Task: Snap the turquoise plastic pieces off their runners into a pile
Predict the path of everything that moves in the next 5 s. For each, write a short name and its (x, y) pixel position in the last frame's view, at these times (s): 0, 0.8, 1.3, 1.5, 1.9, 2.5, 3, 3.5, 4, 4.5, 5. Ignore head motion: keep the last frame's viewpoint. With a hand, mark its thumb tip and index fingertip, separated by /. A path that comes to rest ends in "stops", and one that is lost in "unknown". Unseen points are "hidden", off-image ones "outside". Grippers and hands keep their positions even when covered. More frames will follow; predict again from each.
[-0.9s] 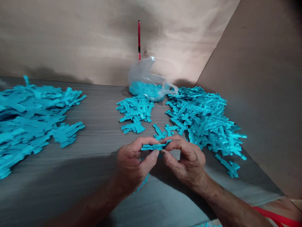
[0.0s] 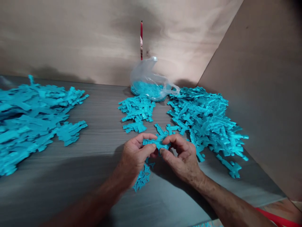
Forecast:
turquoise cross-shaped plastic piece: (157, 144) (155, 144) (131, 118) (131, 118) (131, 118) hidden hidden hidden hidden hidden hidden
turquoise cross-shaped plastic piece: (160, 132) (160, 132) (160, 132) (160, 132) (160, 133) (156, 147) (155, 146) (154, 145) (155, 145) (156, 146) (159, 149)
left hand: (157, 146)/(156, 139) (156, 148)/(156, 140) (132, 124)/(129, 114) (135, 134)/(139, 133) (144, 160)/(146, 163) (141, 162)/(144, 164) (150, 156)/(150, 159) (152, 155)/(153, 152) (156, 152)/(156, 155) (153, 144)/(154, 149) (153, 145)/(156, 145)
right hand: (163, 150)/(164, 146) (162, 149)/(163, 148) (171, 137)/(171, 131) (169, 139)/(165, 134) (164, 144)/(160, 142) (168, 144)/(163, 144) (161, 155)/(159, 158) (157, 160)/(157, 164) (161, 155)/(160, 160) (162, 145)/(163, 150) (169, 149)/(168, 153)

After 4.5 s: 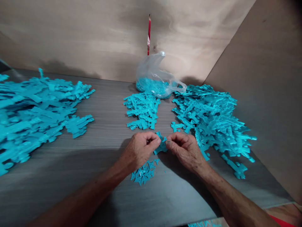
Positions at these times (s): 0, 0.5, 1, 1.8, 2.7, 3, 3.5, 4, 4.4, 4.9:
left hand: (158, 140)/(158, 145) (157, 141)/(161, 141) (157, 147)/(162, 142) (160, 146)/(164, 139) (159, 144)/(162, 139) (160, 145)/(163, 140) (160, 145)/(163, 140) (161, 144)/(163, 138) (161, 144)/(163, 138) (159, 144)/(166, 138)
right hand: (167, 141)/(168, 147) (173, 146)/(173, 150) (170, 148)/(170, 152) (169, 148)/(170, 153) (169, 145)/(168, 148) (167, 145)/(167, 149) (170, 145)/(170, 151) (170, 145)/(167, 147) (171, 145)/(166, 145) (173, 146)/(167, 146)

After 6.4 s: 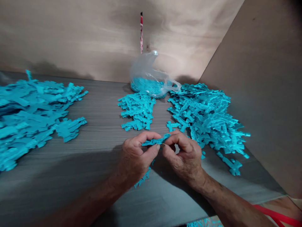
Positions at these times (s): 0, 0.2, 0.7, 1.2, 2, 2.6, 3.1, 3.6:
turquoise cross-shaped plastic piece: (157, 141) (156, 140) (157, 143) (157, 142) (153, 140) (134, 126) stops
left hand: (156, 146)/(159, 139) (157, 143)/(159, 137) (155, 144)/(156, 139) (153, 145)/(158, 138) (151, 144)/(155, 138) (131, 132)/(135, 126) (120, 160)/(125, 156) (116, 158)/(122, 151)
right hand: (167, 144)/(168, 150) (165, 144)/(168, 149) (156, 148)/(162, 144) (158, 148)/(162, 146) (162, 145)/(159, 145) (170, 138)/(165, 135) stops

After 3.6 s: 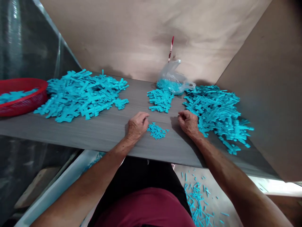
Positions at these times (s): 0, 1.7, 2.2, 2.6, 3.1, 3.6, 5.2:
crumpled white tissue: hidden hidden hidden hidden (129, 164) (114, 171) hidden
right hand: (180, 116)/(178, 115) (177, 118)/(174, 116) (177, 118)/(176, 117) (177, 119)/(175, 117) (178, 120)/(177, 118) (176, 122)/(175, 119) (173, 121)/(171, 120)

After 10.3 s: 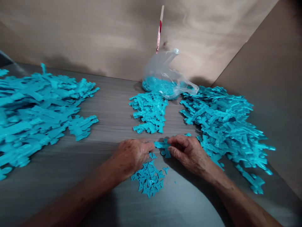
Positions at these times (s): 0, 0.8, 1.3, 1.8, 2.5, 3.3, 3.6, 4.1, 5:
left hand: (148, 156)/(152, 157) (159, 148)/(154, 157) (161, 151)/(156, 161) (157, 148)/(161, 141) (154, 147)/(158, 141) (155, 152)/(160, 146) (161, 155)/(164, 153) (160, 152)/(162, 156) (158, 151)/(161, 149)
right hand: (171, 148)/(166, 146) (166, 156)/(165, 161) (168, 153)/(168, 158) (176, 142)/(175, 144) (177, 145)/(183, 148) (177, 146)/(178, 150) (174, 155)/(169, 156) (171, 157)/(166, 154) (176, 153)/(176, 156)

